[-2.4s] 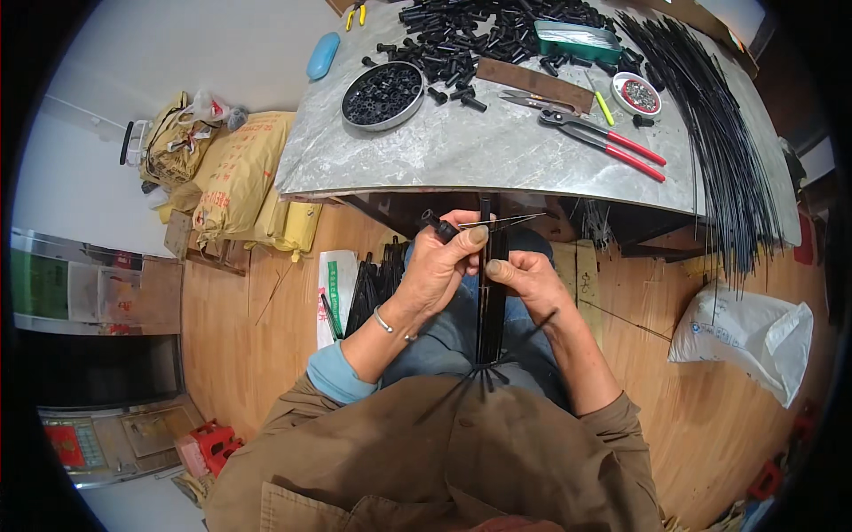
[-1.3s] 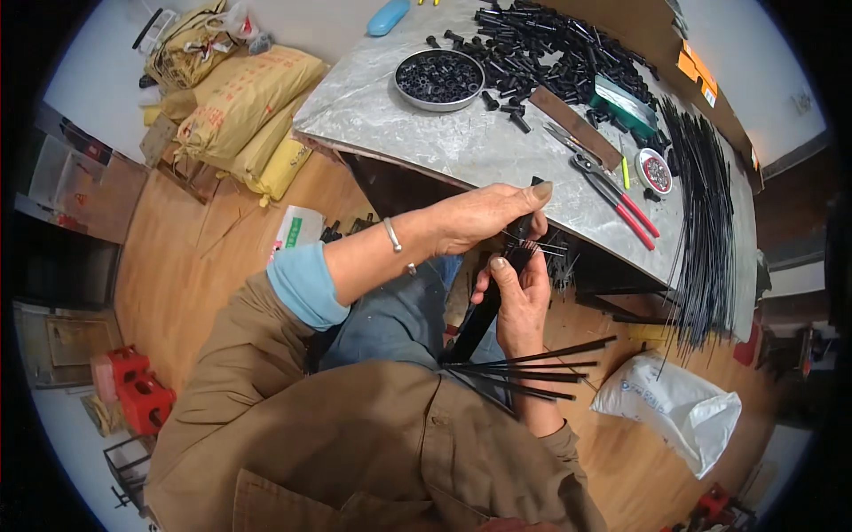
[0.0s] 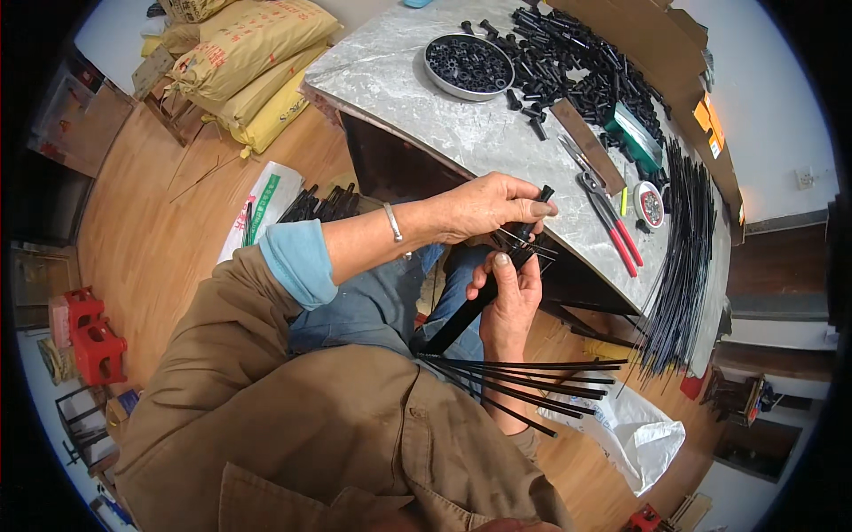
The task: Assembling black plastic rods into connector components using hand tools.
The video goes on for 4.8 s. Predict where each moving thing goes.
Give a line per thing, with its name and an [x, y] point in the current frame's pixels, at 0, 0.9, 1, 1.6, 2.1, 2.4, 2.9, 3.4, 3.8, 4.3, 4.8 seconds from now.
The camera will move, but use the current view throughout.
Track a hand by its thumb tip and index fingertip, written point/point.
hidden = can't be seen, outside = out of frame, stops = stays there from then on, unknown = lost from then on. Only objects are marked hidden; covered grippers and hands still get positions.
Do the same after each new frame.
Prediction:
bundle of black rods tied with wire: [467, 314] [471, 313] [472, 313] [473, 308] [478, 305] [478, 308] [481, 307] [483, 313] [484, 290] stops
black plastic tube connector: [532, 217] [535, 218] [535, 218] [528, 217] [531, 224] [530, 224] [534, 229] [547, 228] [563, 216] [546, 211] [540, 213]
left hand: [554, 207]/[549, 222] [547, 213]/[550, 220] [546, 212]/[549, 221] [538, 208]/[537, 212] [517, 258]/[527, 235] [511, 258]/[524, 239] [512, 259]/[526, 242] [519, 297]/[542, 246] [539, 239]/[535, 221] [529, 241]/[529, 220] [519, 248]/[522, 225]
right hand: [502, 254]/[502, 245] [505, 254]/[504, 248] [505, 254]/[504, 248] [507, 254]/[503, 243] [500, 266]/[498, 259] [499, 269]/[491, 263] [511, 272]/[494, 248] [522, 258]/[519, 251] [529, 243]/[540, 224] [513, 248]/[529, 235] [505, 254]/[503, 264]

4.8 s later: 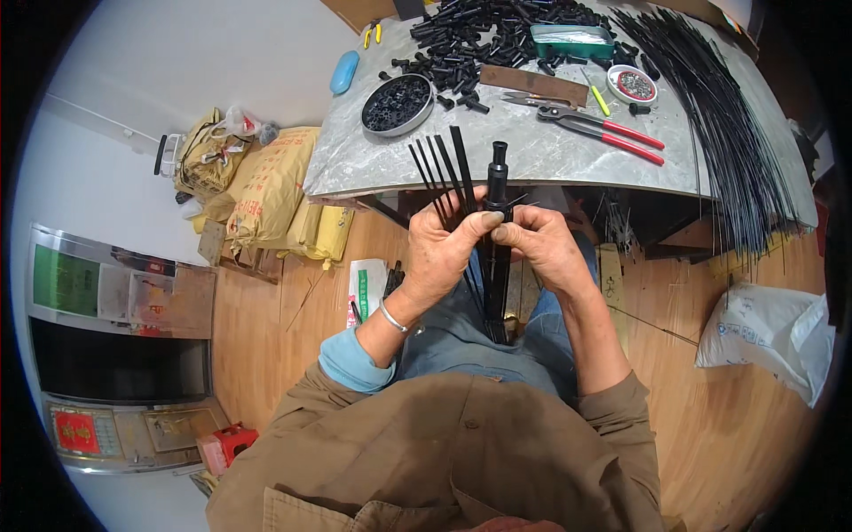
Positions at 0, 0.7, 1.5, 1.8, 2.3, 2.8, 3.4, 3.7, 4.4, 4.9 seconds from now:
bundle of black rods tied with wire: [493, 273] [489, 275] [487, 275] [485, 276] [484, 277] [480, 278] stops
black plastic tube connector: [498, 176] [488, 173] [489, 172] [489, 174] [487, 174] [476, 173] [486, 172] [486, 173] [477, 172] [476, 177]
left hand: [496, 217]/[491, 196] [487, 212]/[484, 194] [477, 209]/[480, 191] [478, 210]/[478, 193] [478, 213]/[477, 195] [473, 214]/[468, 193] [469, 208]/[473, 194] [473, 209]/[475, 196] [473, 209]/[473, 197] [469, 215]/[472, 197]
right hand: [492, 230]/[503, 238] [489, 230]/[507, 239] [486, 226]/[486, 230] [488, 224]/[484, 228] [487, 224]/[483, 228] [477, 227]/[479, 226] [485, 223]/[486, 229] [485, 222]/[492, 231] [477, 226]/[491, 236] [474, 229]/[487, 239]

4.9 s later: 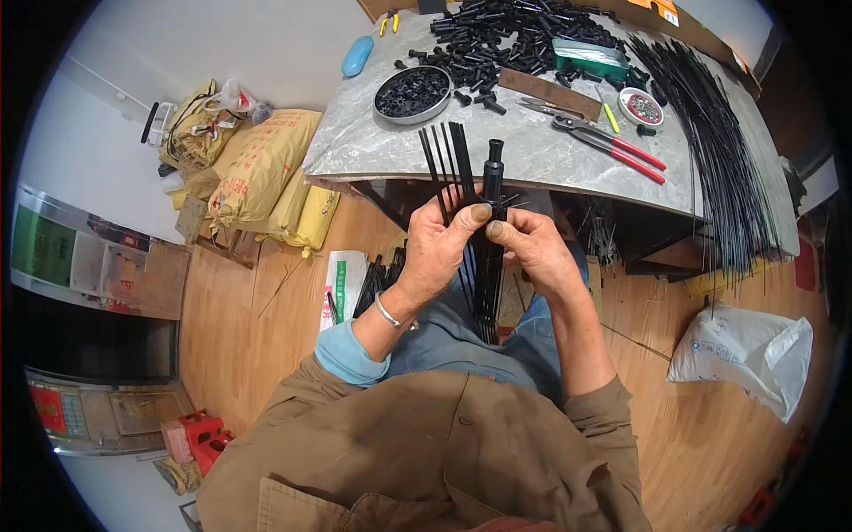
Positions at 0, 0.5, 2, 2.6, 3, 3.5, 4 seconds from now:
left hand: [487, 208]/[489, 191] [492, 207]/[491, 193] [489, 210]/[500, 197] [489, 206]/[509, 206] [494, 202]/[518, 212] [483, 192]/[503, 204] [495, 197]/[514, 208]
right hand: [486, 223]/[495, 235] [479, 226]/[496, 239] [488, 228]/[504, 248] [494, 232]/[502, 225] [491, 231]/[495, 214] [508, 218]/[517, 202] [536, 206]/[538, 215]

